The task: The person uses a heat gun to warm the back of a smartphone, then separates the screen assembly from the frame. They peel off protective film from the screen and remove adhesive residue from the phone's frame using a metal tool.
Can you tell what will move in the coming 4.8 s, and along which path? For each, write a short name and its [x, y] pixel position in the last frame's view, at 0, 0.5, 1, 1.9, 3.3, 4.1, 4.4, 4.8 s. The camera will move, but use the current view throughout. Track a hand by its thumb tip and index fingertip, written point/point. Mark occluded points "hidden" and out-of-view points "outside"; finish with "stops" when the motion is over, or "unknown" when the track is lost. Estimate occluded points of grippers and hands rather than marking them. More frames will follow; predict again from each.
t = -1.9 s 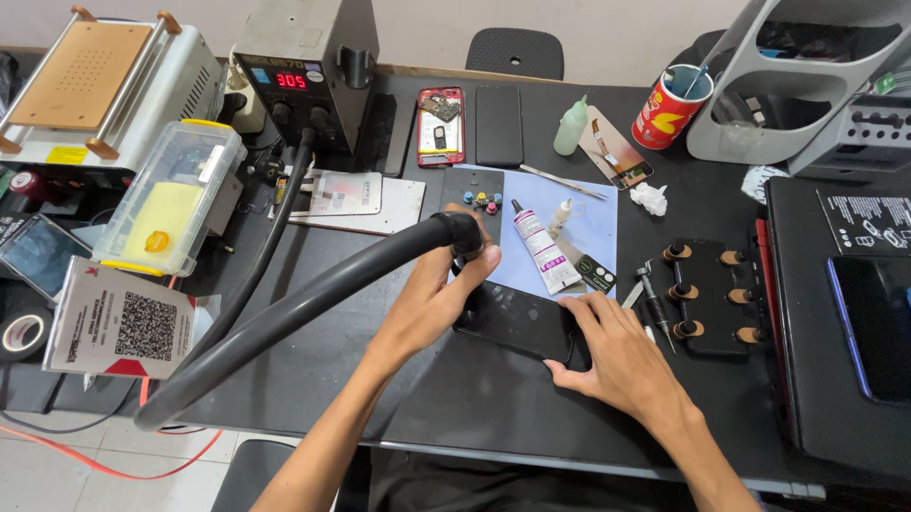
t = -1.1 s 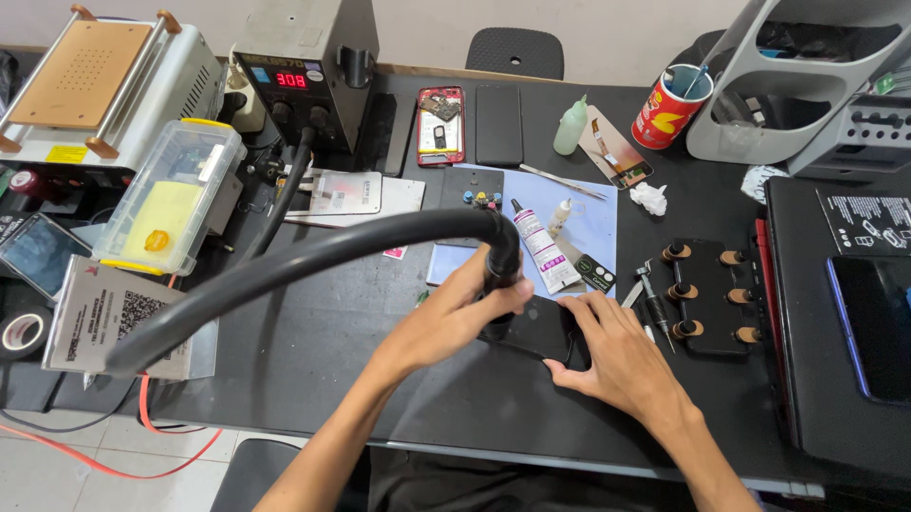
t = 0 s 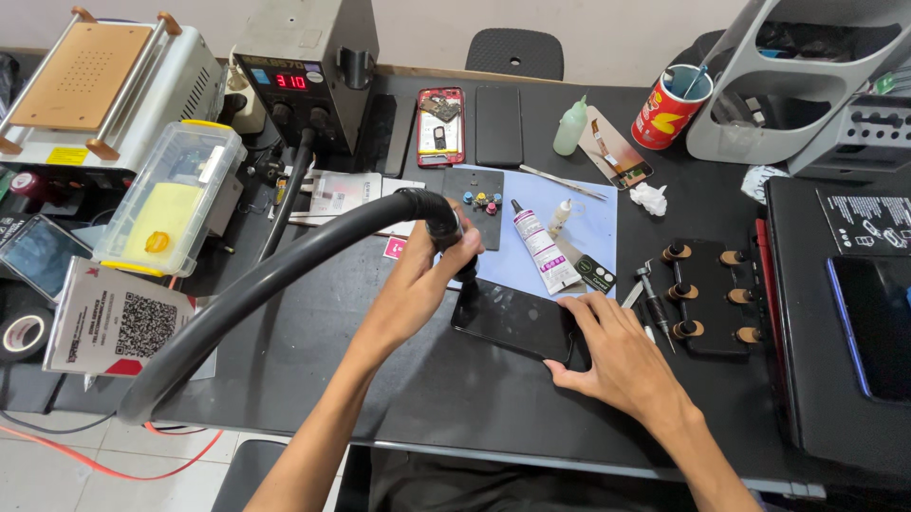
black heat gun handpiece with hose: [450, 238] [489, 261] [458, 242] [513, 274] [485, 256] [478, 253] [511, 273] [511, 275]
phone screen assembly: [518, 321] [523, 325] [518, 322] [535, 334] [522, 324] [520, 323] [531, 331] [534, 333]
left hand: [475, 238]/[468, 225] [516, 269]/[514, 254] [487, 249]/[475, 238] [533, 307]/[528, 300] [513, 267]/[509, 252] [503, 274]/[495, 267] [535, 301]/[527, 293] [535, 303]/[529, 296]

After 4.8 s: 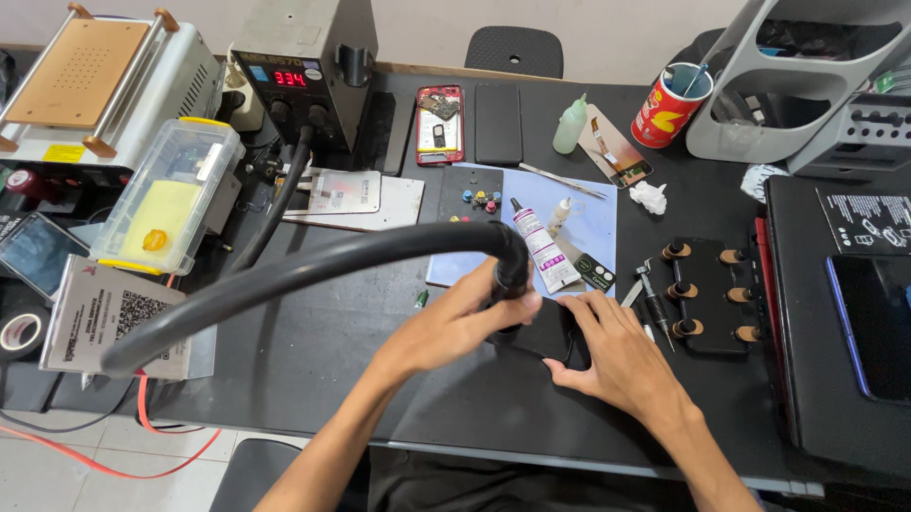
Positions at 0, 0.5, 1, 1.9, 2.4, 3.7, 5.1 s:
black heat gun handpiece with hose: [510, 273] [445, 239] [465, 245] [458, 245] [495, 266] [452, 238] [496, 266]
phone screen assembly: [532, 331] [516, 321] [518, 322] [516, 323] [524, 326] [517, 322] [526, 328]
left hand: [533, 301]/[528, 295] [466, 240]/[464, 234] [490, 249]/[485, 233] [485, 256]/[477, 251] [520, 293]/[516, 283] [479, 245]/[474, 227] [522, 289]/[518, 285]

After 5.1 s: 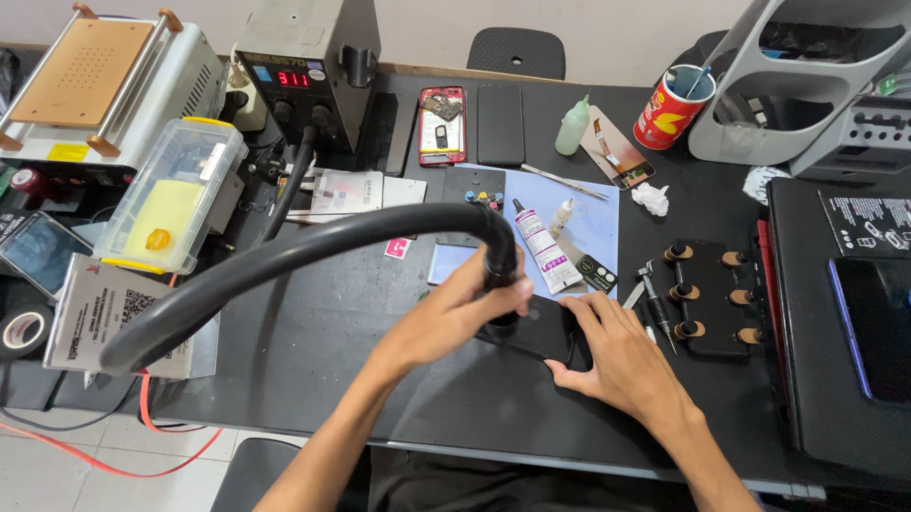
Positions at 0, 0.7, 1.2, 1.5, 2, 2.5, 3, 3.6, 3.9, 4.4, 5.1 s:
black heat gun handpiece with hose: [500, 265] [467, 245] [466, 242] [484, 252] [446, 232] [388, 131] [349, 50] stops
phone screen assembly: [528, 327] [519, 322] [519, 322] [521, 324] [519, 322] [515, 328] [517, 329] [516, 329] [517, 322] [519, 303] [497, 312]
left hand: [526, 288]/[522, 283] [492, 259]/[479, 253] [493, 250]/[487, 233] [517, 267]/[511, 250] [465, 232]/[461, 214] [353, 143]/[376, 122] [311, 98]/[338, 89] [324, 158]/[369, 132] [335, 139]/[386, 124] [407, 205]/[410, 189] [519, 362]/[494, 303]
right hand: [551, 369]/[567, 299] [550, 370]/[564, 296] [551, 367]/[567, 299] [551, 368]/[567, 300] [551, 370]/[565, 297] [549, 376]/[562, 303] [552, 376]/[565, 302] [551, 376]/[565, 301] [551, 370]/[566, 296] [553, 360]/[576, 289] [534, 379]/[534, 325]

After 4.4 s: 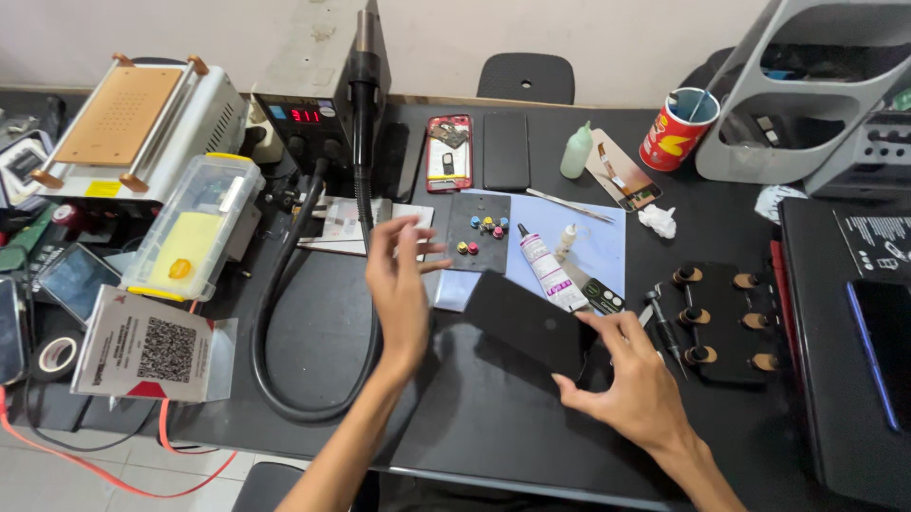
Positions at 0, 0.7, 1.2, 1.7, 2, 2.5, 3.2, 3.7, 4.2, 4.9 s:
phone screen assembly: [527, 326] [505, 334] [504, 340] [508, 340] [507, 339] [508, 341] [590, 312] [587, 276] [529, 275] [545, 277]
phone frame with orange flex cable: hidden [491, 339] [497, 363] [500, 369] [497, 366] [486, 358] [487, 334] [504, 361] [517, 361] [517, 361]
left hand: [415, 231]/[419, 215] [525, 386]/[501, 326] [512, 391]/[503, 328] [509, 394]/[506, 331] [506, 391]/[489, 318] [501, 388]/[478, 310] [504, 386]/[467, 314] [516, 391]/[483, 317] [569, 315]/[535, 259] [521, 301]/[530, 241]
right hand: [561, 383]/[584, 312] [541, 403]/[541, 348] [538, 411]/[542, 354] [545, 410]/[549, 348] [543, 415]/[544, 358] [547, 419]/[556, 353] [660, 374]/[586, 354] [662, 326]/[581, 303] [560, 346]/[554, 286] [647, 293]/[640, 278]

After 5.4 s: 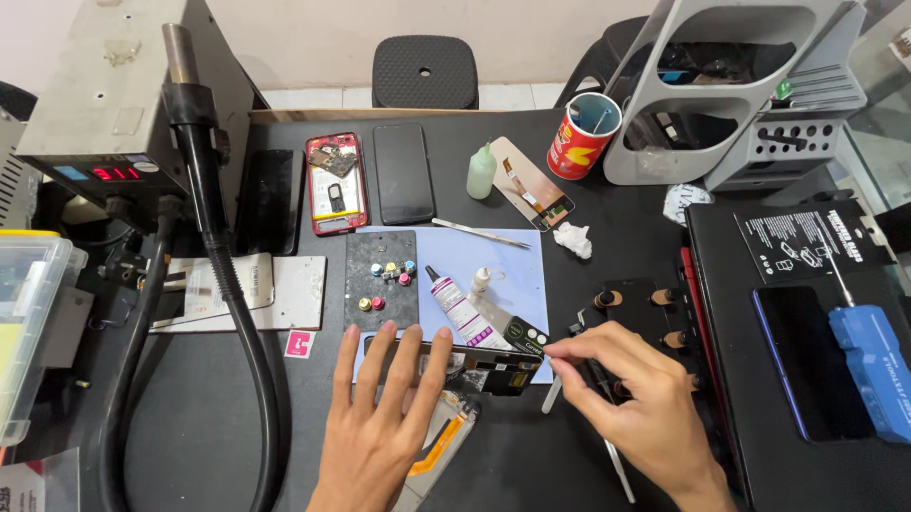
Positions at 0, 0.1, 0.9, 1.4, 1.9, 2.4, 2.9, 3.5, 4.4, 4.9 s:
phone screen assembly: [455, 367] [455, 368] [471, 381] [474, 394] [476, 393] [459, 383] [468, 386] [433, 374] [439, 388] [433, 391]
left hand: [414, 384]/[442, 333] [423, 384]/[446, 336] [448, 409]/[457, 349] [450, 417]/[453, 346] [452, 424]/[458, 345] [440, 407]/[443, 335] [437, 401]/[452, 337] [409, 376]/[422, 324] [456, 392]/[434, 339] [450, 389]/[427, 341]
right hand: [559, 369]/[555, 347] [556, 372]/[551, 350] [553, 372]/[563, 363] [564, 376]/[578, 367] [570, 366]/[567, 371] [567, 370]/[573, 395] [529, 415]/[516, 369] [474, 435]/[473, 404] [492, 424]/[495, 418] [493, 425]/[507, 412]

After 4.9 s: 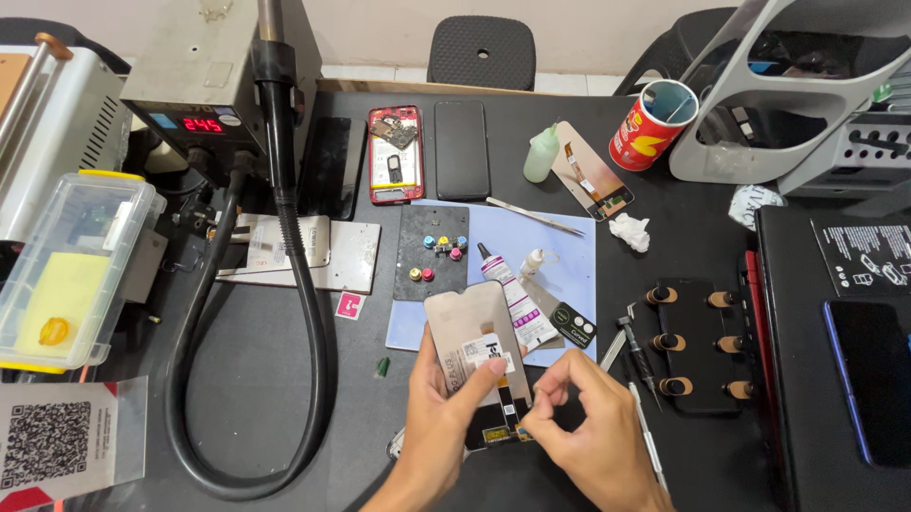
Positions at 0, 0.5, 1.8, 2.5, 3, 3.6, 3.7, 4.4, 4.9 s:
phone screen assembly: [478, 364] [467, 352] [482, 362] [458, 346] [494, 376] [514, 390] [516, 391] [531, 381] [506, 384]
left hand: [499, 363]/[477, 314] [482, 346]/[471, 302] [504, 365]/[484, 319] [475, 340]/[457, 294] [512, 375]/[503, 316] [534, 396]/[522, 340] [535, 398]/[523, 344] [534, 411]/[520, 351] [524, 394]/[509, 333]
right hand: [534, 405]/[550, 393] [588, 398]/[595, 424] [532, 415]/[550, 408] [538, 410]/[556, 404] [565, 367]/[555, 345] [564, 370]/[560, 357] [565, 371]/[565, 366] [566, 382]/[582, 372] [573, 377]/[578, 370]

